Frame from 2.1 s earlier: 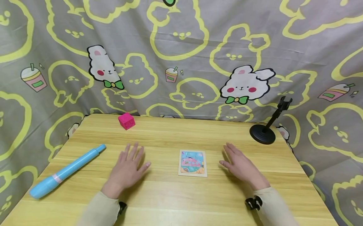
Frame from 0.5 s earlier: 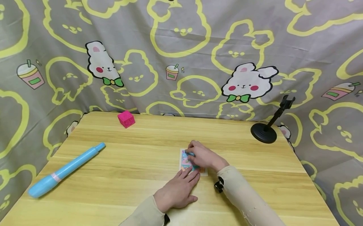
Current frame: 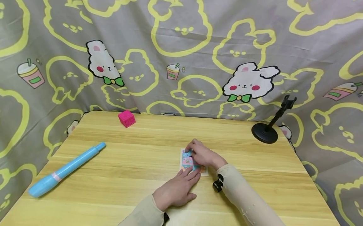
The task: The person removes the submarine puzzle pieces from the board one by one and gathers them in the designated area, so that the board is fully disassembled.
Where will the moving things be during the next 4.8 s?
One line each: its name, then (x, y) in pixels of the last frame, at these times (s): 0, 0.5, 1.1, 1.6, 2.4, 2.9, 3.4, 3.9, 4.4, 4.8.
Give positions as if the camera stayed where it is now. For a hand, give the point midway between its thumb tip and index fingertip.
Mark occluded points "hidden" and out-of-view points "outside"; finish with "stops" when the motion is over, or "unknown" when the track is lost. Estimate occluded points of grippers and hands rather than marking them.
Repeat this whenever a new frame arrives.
light blue patterned corner puzzle piece: (186, 154) (185, 154) (186, 153) (186, 153) (217, 141) stops
right hand: (188, 153) (187, 152) (187, 151) (186, 151) (217, 138) (219, 135) (212, 136) (191, 155) stops

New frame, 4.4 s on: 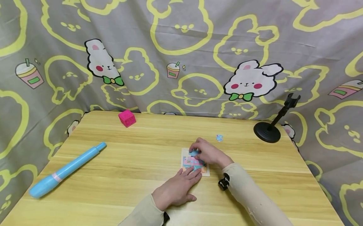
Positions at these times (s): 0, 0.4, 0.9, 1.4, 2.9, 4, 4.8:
light blue edge puzzle piece: (194, 153) (194, 153) (194, 153) (194, 152) (233, 140) stops
right hand: (193, 156) (193, 155) (193, 155) (196, 151) (234, 136) (201, 158) (203, 150)

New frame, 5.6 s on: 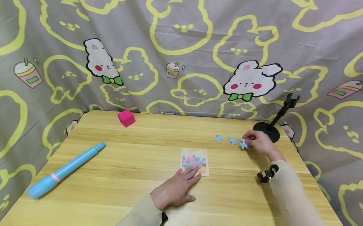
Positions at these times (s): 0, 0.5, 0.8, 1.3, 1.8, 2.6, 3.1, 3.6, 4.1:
pink patterned edge puzzle piece: (186, 161) (186, 161) (186, 161) (186, 161) (186, 161) (187, 160) (187, 160) (204, 148) (219, 149)
right hand: (246, 141) (251, 142) (251, 139) (219, 141) (191, 154) (188, 159) (188, 158) (206, 147) (222, 147)

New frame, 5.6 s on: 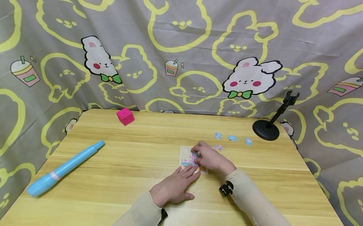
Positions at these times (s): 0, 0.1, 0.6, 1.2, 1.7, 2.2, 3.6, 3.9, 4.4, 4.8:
pink puzzle piece: (193, 158) (193, 158) (194, 158) (194, 157) (200, 154) (229, 151) (233, 150) stops
right hand: (193, 157) (192, 157) (194, 153) (193, 154) (202, 149) (230, 146) (208, 153) (201, 159) stops

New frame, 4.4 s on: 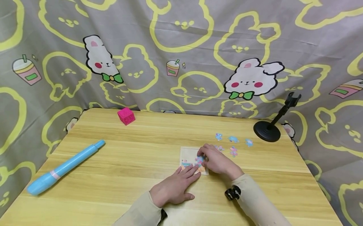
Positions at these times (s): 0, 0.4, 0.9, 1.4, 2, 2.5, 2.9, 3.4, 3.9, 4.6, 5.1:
pink and blue puzzle piece: (200, 160) (200, 159) (201, 157) (222, 151) (249, 153) stops
right hand: (200, 161) (200, 158) (201, 157) (222, 150) (249, 152) (250, 152) (250, 149) (211, 158) (200, 165) (192, 165) (186, 163)

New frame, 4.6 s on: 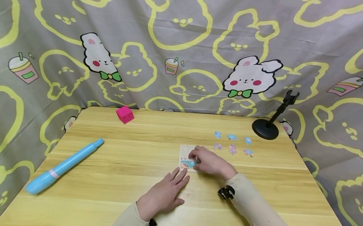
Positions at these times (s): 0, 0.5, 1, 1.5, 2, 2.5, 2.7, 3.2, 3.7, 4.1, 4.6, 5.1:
orange and blue corner puzzle piece: (185, 164) (185, 164) (185, 163) (185, 163) (186, 161) (209, 158) (217, 159) stops
right hand: (192, 164) (186, 161) (185, 160) (187, 159) (189, 158) (211, 155) (218, 155) (220, 156) (220, 155) (202, 158) (191, 166) (191, 167)

